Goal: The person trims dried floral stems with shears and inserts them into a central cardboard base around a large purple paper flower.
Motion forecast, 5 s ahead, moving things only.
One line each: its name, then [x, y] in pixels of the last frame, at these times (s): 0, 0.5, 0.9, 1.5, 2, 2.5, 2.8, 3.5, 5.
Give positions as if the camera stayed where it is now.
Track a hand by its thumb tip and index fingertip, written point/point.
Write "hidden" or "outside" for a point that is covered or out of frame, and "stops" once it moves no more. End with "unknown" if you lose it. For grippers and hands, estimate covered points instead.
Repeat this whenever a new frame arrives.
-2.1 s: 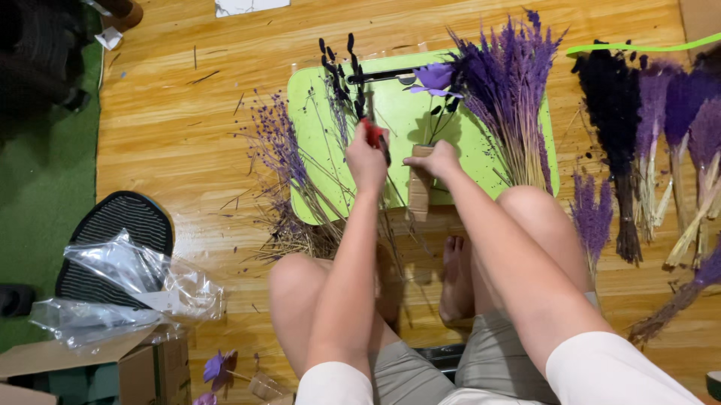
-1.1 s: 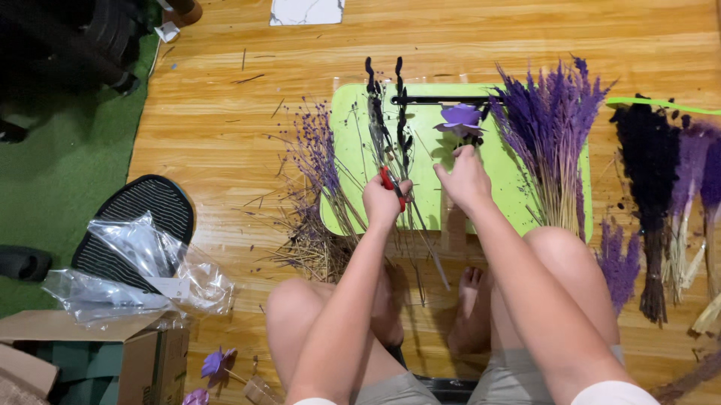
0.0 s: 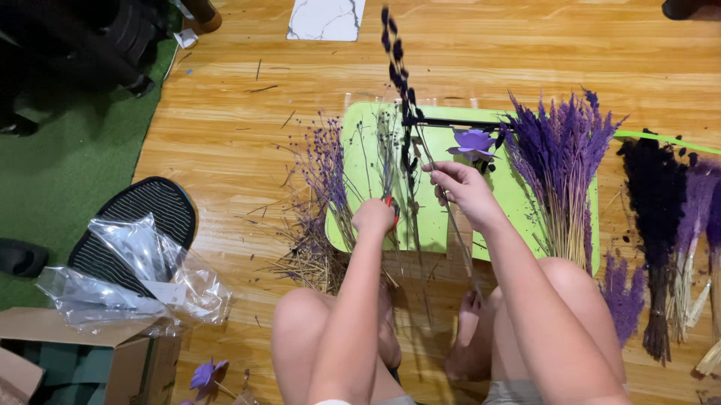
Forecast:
red-handled scissors: [389, 202] [350, 157] [351, 158] [351, 156] [348, 157] [359, 156] [361, 158] [402, 174] [399, 171]
long black bunny-tail stem: [420, 135] [389, 144] [381, 147] [383, 153] [387, 158] [396, 155] [393, 147] [433, 147] [433, 159]
left hand: [392, 211]/[383, 220] [389, 154]/[370, 152] [384, 155]/[367, 152] [384, 158]/[371, 152] [382, 156]/[366, 150] [395, 158]/[379, 150] [398, 159]/[383, 152] [434, 179]/[420, 173] [427, 184]/[415, 175]
right hand: [433, 176]/[426, 169] [404, 197]/[405, 183] [402, 200]/[405, 189] [411, 186]/[409, 185] [427, 176]/[418, 175] [414, 185]/[413, 179] [415, 184]/[409, 178] [438, 168]/[438, 157] [435, 174]/[432, 162]

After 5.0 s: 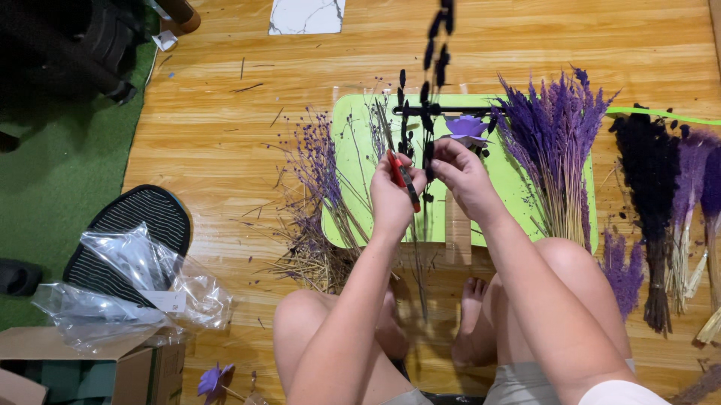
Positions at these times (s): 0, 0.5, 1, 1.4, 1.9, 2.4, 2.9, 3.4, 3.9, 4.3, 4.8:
red-handled scissors: [394, 161] [397, 167] [403, 166] [405, 165] [392, 165] [395, 161] [413, 208] [422, 210] [424, 217] [424, 224] [436, 217]
long black bunny-tail stem: [428, 146] [430, 150] [438, 153] [438, 151] [431, 157] [435, 157] [474, 150] [486, 144] [488, 148] [485, 149] [494, 149]
left hand: [423, 173]/[411, 164] [428, 173]/[413, 165] [433, 174]/[421, 162] [431, 173]/[422, 159] [426, 164]/[412, 157] [427, 164]/[416, 154] [424, 227]/[412, 233] [424, 230]/[422, 231] [426, 232]/[425, 236] [437, 240]/[429, 248] [443, 232]/[432, 242]
right hand: [431, 161]/[427, 150] [432, 159]/[434, 148] [443, 143]/[433, 141] [439, 149]/[431, 141] [427, 164]/[422, 152] [430, 155]/[424, 146] [478, 131]/[469, 122] [488, 128]/[475, 119] [495, 132]/[482, 122] [490, 138]/[477, 129] [502, 126]/[488, 117]

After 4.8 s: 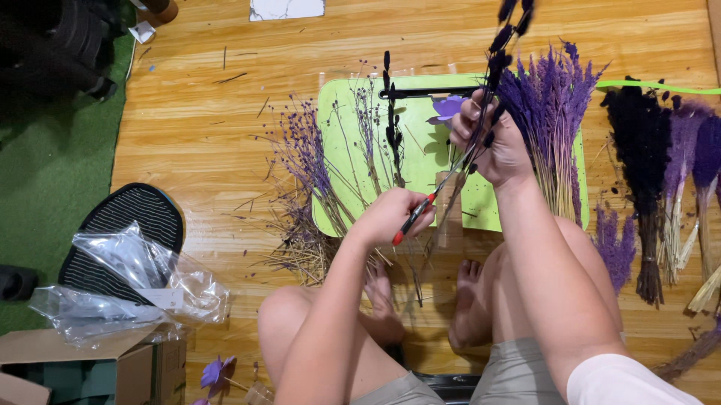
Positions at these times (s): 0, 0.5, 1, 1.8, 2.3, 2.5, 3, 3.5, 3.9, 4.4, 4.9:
red-handled scissors: [426, 202] [429, 202] [374, 177] [282, 145] [272, 136] [292, 133] [307, 131] [333, 148] [359, 150] [392, 153] [397, 153]
long black bunny-tail stem: [478, 129] [485, 126] [466, 122] [322, 158] [354, 162] [364, 166] stops
short black bunny-tail sprig: hidden hidden hidden [278, 54] [267, 47] [288, 40] [319, 30] [338, 39] [337, 47] [360, 48] [375, 54]
left hand: [433, 217]/[422, 227] [440, 212]/[429, 228] [401, 186]/[393, 185] [313, 148]/[302, 144] [309, 134]/[292, 128] [328, 132]/[310, 124] [348, 131]/[329, 118] [375, 151]/[356, 139] [408, 148]/[385, 135] [439, 155]/[422, 141] [436, 165]/[419, 146]
right hand: [488, 105]/[474, 97] [488, 104]/[475, 95] [454, 110]/[446, 102] [321, 122]/[313, 120] [354, 132]/[365, 106] [353, 126]/[364, 103] [400, 146]/[421, 126] [437, 190]/[468, 171] [417, 187]/[447, 151] [423, 185]/[448, 165] [422, 188]/[441, 173]

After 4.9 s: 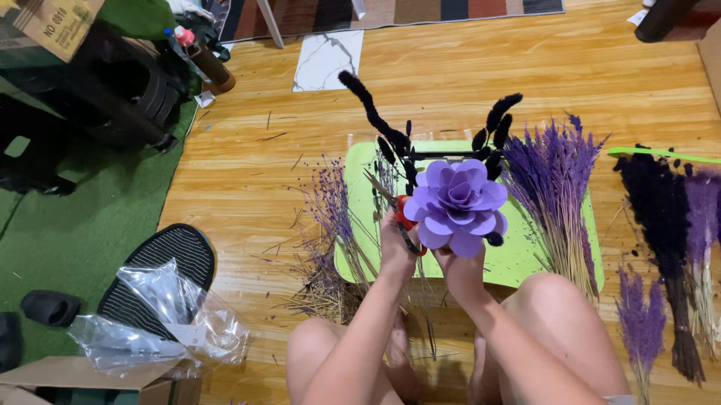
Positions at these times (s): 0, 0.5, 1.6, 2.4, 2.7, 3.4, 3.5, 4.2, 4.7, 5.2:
red-handled scissors: [401, 208] [414, 217] [398, 210] [372, 231] [376, 232] [366, 217] [364, 208] [187, 242] [180, 254] [186, 243]
cardboard base with purple paper flower: [455, 225] [460, 225] [463, 210] [462, 233] [461, 236] [461, 229] stops
long black bunny-tail stem: [373, 218] [373, 218] [373, 218] [373, 218] [373, 218] [372, 215] [368, 231] [193, 242] [177, 240] [176, 229]
short black bunny-tail sprig: [385, 129] [406, 126] [448, 117] [449, 177] stops
left hand: [434, 220]/[420, 203] [447, 216]/[434, 212] [425, 202]/[416, 196] [378, 245]/[371, 241] [381, 250]/[374, 241] [382, 229]/[378, 231] [378, 225]/[373, 225] [212, 225]/[201, 227] [201, 234]/[194, 237] [212, 224]/[203, 228]
right hand: [425, 240]/[442, 227] [430, 240]/[444, 232] [430, 230]/[462, 207] [443, 241]/[471, 233] [443, 247]/[473, 231] [406, 254]/[401, 245] [389, 270]/[385, 257] [313, 279]/[311, 275] [351, 282]/[352, 277] [349, 272]/[346, 276]

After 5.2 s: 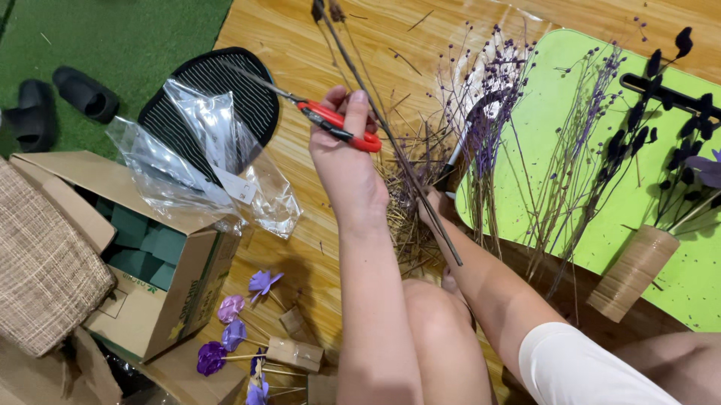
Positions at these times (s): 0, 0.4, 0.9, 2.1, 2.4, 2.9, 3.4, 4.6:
red-handled scissors: [313, 110] [315, 102] [335, 88] [314, 94] [341, 86] [371, 83] [506, 106] [672, 203]
long black bunny-tail stem: [377, 113] [379, 106] [385, 94] [360, 89] [385, 60] [419, 53] [607, 40] outside
bunch of thin stems with tiny purple buds: [484, 144] [484, 144] [484, 144] [484, 144] [484, 144] [523, 119] [582, 122] [570, 135]
left hand: [362, 96]/[343, 95] [363, 88]/[350, 85] [382, 86]/[363, 75] [356, 89]/[331, 83] [388, 83]/[364, 75] [419, 86]/[394, 73] [579, 125]/[546, 97] [665, 234]/[636, 222]
right hand: [425, 188]/[420, 190] [420, 194]/[423, 191] [417, 195]/[423, 194] [440, 168]/[438, 162] [526, 167]/[537, 151] [504, 167]/[501, 143] [555, 161]/[552, 142] outside

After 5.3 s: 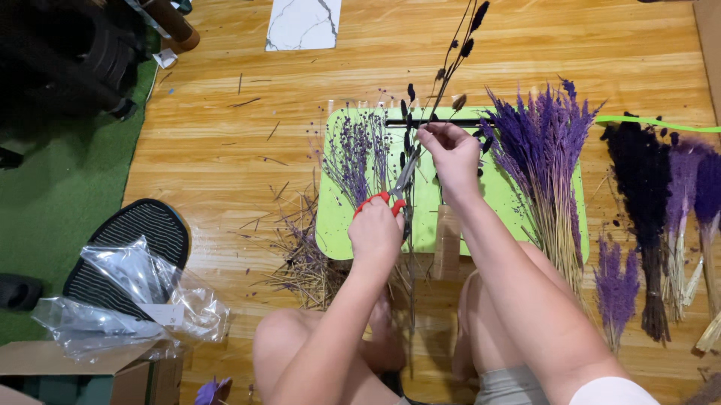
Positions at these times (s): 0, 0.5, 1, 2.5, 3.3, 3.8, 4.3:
red-handled scissors: [393, 196] [364, 213] [337, 215] [267, 309] [282, 294] [270, 315] [304, 242]
long black bunny-tail stem: [429, 119] [391, 136] [379, 139] [300, 223] [288, 217] [297, 206] [330, 148]
left hand: [401, 217]/[381, 213] [375, 231]/[354, 231] [339, 239]/[323, 233] [265, 327]/[252, 328] [290, 309]/[269, 309] [277, 321]/[265, 328] [314, 270]/[289, 264]
right hand: [415, 131]/[420, 125] [381, 151]/[385, 145] [361, 161]/[367, 154] [285, 261]/[293, 255] [284, 249]/[292, 245] [287, 246]/[293, 239] [329, 192]/[332, 192]

